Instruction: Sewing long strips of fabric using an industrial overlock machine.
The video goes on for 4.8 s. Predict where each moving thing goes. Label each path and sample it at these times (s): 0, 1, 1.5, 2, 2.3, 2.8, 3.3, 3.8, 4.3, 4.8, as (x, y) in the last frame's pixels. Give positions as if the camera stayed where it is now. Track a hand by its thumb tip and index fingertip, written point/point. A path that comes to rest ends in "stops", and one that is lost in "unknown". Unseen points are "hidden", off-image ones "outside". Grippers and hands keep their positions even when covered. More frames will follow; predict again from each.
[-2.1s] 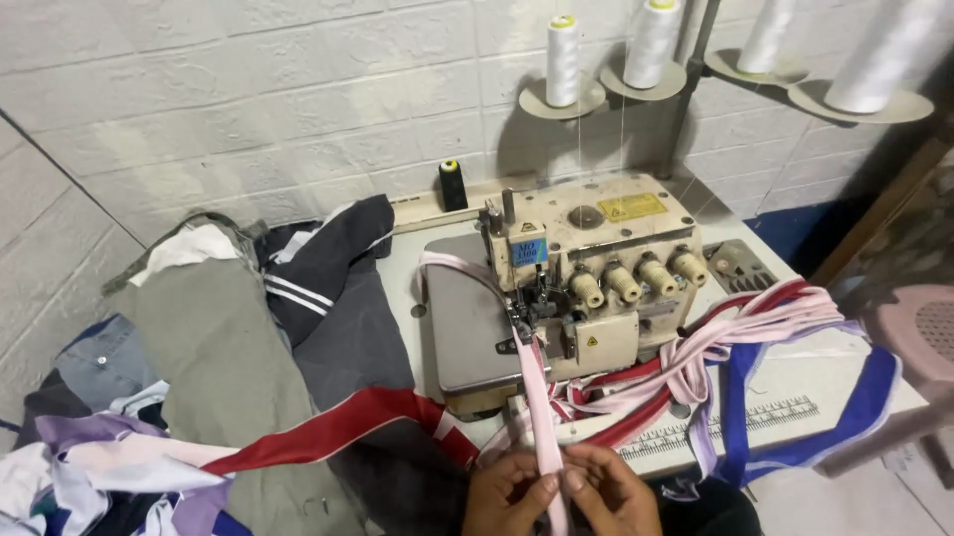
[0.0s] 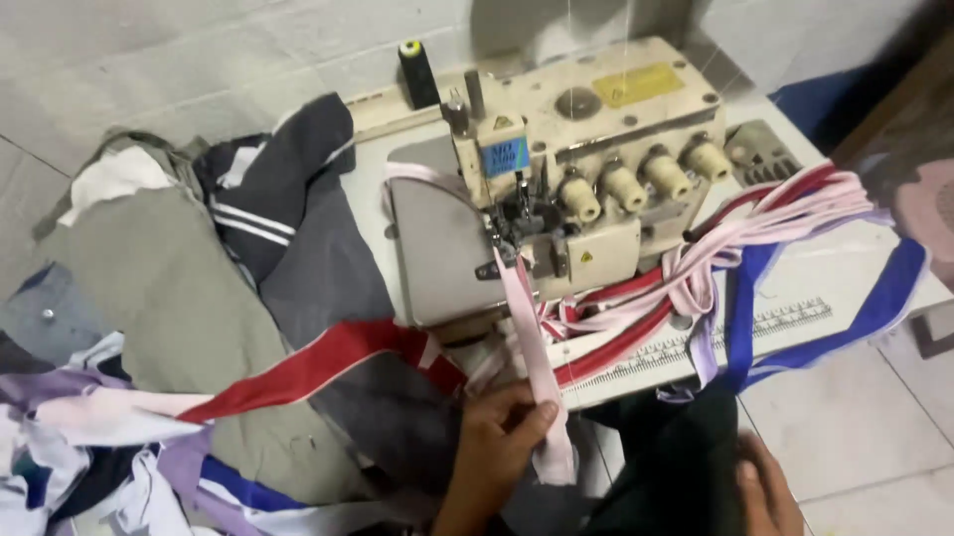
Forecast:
light pink fabric strip: (522, 310) (523, 306) (518, 294) (519, 293) (517, 287) (513, 283) (515, 286) (516, 285) (525, 281) (513, 280)
left hand: (554, 411)/(552, 424) (546, 430)/(549, 422) (555, 420)/(549, 413) (549, 426)/(548, 410) (553, 429)/(545, 427) (551, 424)/(559, 420) (563, 432)/(570, 433) (556, 428)/(557, 409) (552, 423)/(553, 418) (559, 433)/(564, 428)
right hand: (728, 459)/(720, 429) (548, 370)/(545, 377) (534, 368)/(529, 368) (546, 395)/(546, 390) (545, 399)/(548, 401) (533, 392)/(519, 388) (535, 382)/(529, 401) (536, 372)/(529, 385) (535, 379)/(532, 388) (535, 384)/(529, 394)

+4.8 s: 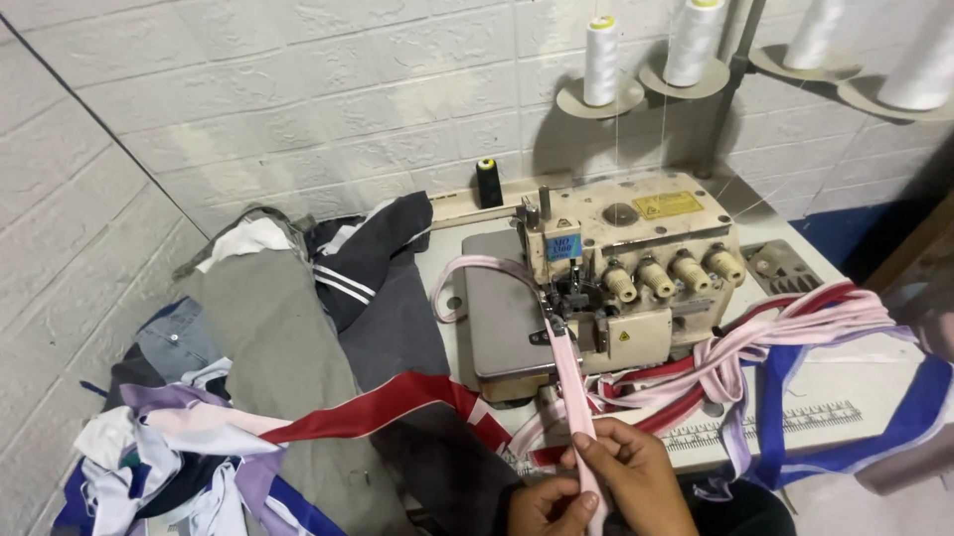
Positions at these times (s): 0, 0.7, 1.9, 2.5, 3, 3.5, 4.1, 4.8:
left hand: (594, 496)/(599, 494) (591, 485)/(587, 458) (568, 481)/(559, 473) (567, 481)/(561, 474) (570, 481)/(563, 473) (573, 482)/(568, 486) (591, 496)/(594, 503) (573, 481)/(574, 463)
right hand: (576, 439)/(569, 448) (577, 408)/(566, 408) unknown

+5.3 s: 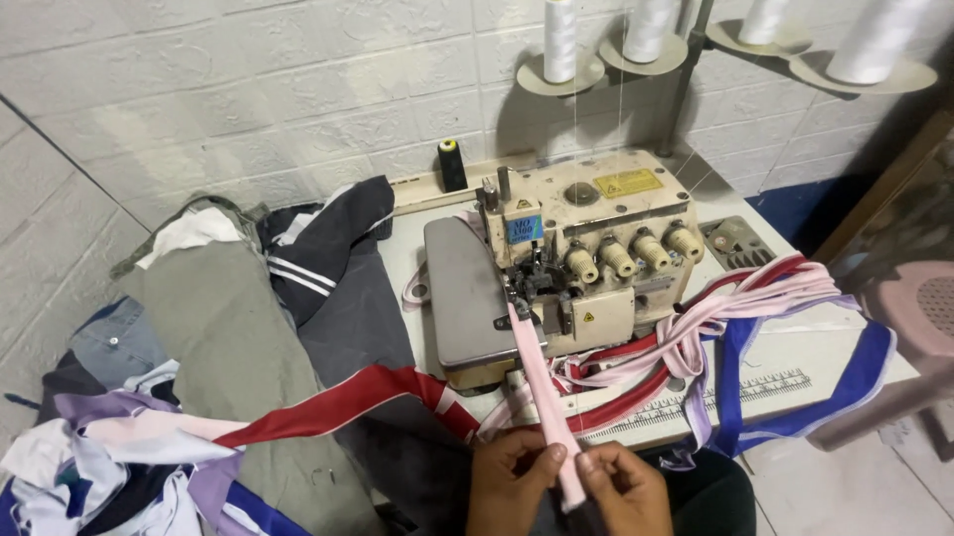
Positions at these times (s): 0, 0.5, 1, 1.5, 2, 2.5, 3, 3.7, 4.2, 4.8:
left hand: (564, 448)/(566, 447) (557, 448)/(564, 451) (560, 458)/(559, 465) (559, 453)/(565, 466) (563, 455)/(569, 465) (545, 453)/(549, 447) (556, 398)/(559, 412) (551, 400)/(556, 411) (510, 407)/(511, 408) (448, 216)/(451, 204)
right hand: (583, 457)/(577, 470) (573, 459)/(575, 470) (563, 479)/(579, 476) (573, 476)/(565, 476) (580, 476)/(566, 491) (558, 422)/(544, 442) (555, 413)/(548, 446) (555, 407)/(550, 435) (540, 367)/(535, 394) (573, 363)/(560, 385)

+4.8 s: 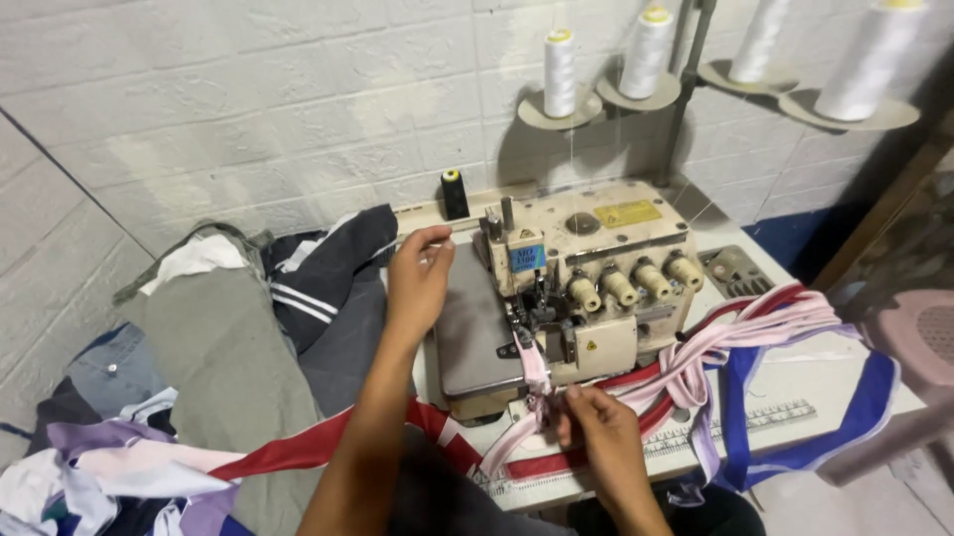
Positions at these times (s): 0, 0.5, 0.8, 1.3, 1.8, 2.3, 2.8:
light pink fabric strip: (529, 354) (527, 350) (525, 343) (494, 270) (487, 258) (480, 250) (472, 244)
left hand: (448, 245)/(451, 233) (464, 239)/(477, 225) (470, 243)/(484, 233) (472, 232)/(474, 237) (475, 225)/(469, 233) (465, 222)/(458, 234) (452, 220)/(449, 231)
right hand: (573, 392)/(560, 414) (542, 413)/(557, 364) (527, 407)/(528, 357) (528, 408)/(530, 363) (528, 413)/(533, 359) (525, 409)/(533, 356) (587, 397)/(585, 385)

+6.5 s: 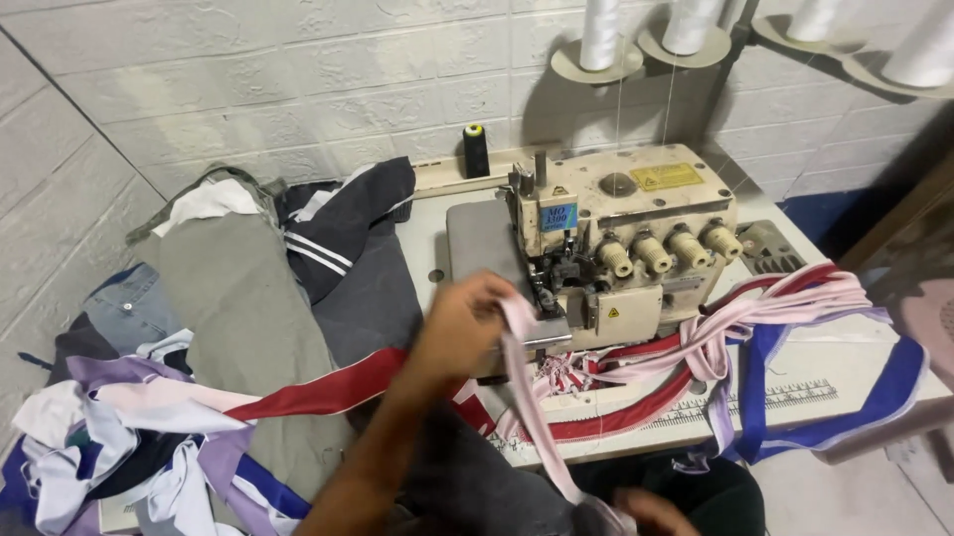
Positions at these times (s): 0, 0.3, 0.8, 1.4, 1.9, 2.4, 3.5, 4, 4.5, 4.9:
light pink fabric strip: (540, 432) (566, 426) (572, 430) (583, 416) (579, 421) (583, 430) (590, 435) (582, 436) (583, 432) (588, 424)
left hand: (512, 320)/(526, 305) (559, 348)/(573, 343) (554, 320)/(539, 327) (550, 323)/(544, 315) (546, 320)/(536, 317) (528, 327)/(530, 325) (546, 343)/(549, 318) stops
right hand: (640, 529)/(625, 498) (553, 436)/(535, 417) (577, 448)/(552, 436) (585, 428)/(564, 414) (586, 440)/(567, 416) (595, 459)/(581, 438) (603, 484)/(589, 457) (587, 475)/(571, 455) (592, 471)/(577, 447) (599, 454)/(592, 425)

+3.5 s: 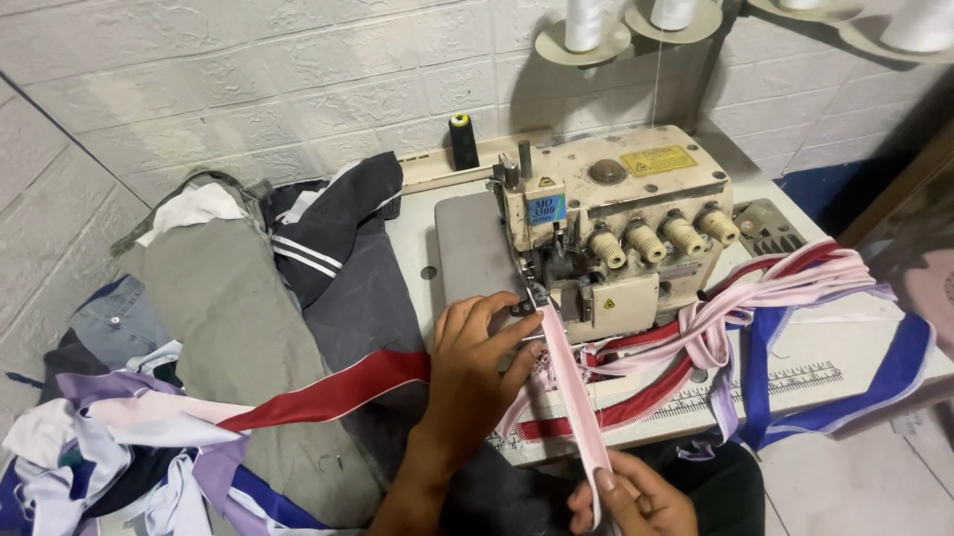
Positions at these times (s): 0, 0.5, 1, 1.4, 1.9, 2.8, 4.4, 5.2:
light pink fabric strip: (586, 432) (578, 433) (578, 429) (582, 421) (577, 428) (573, 422) (573, 422) (565, 414)
left hand: (537, 342)/(538, 316) (532, 342)/(538, 316) (535, 341)/(537, 316) (535, 343)/(537, 315) (531, 363)/(533, 349) (578, 506)/(574, 470) (579, 441)/(567, 447) (573, 447)/(572, 453)
right hand: (601, 479)/(587, 452) (585, 471)/(568, 451) (590, 467)/(574, 443) (596, 450)/(588, 421) (588, 486)/(598, 453) (578, 446)/(566, 442) unknown

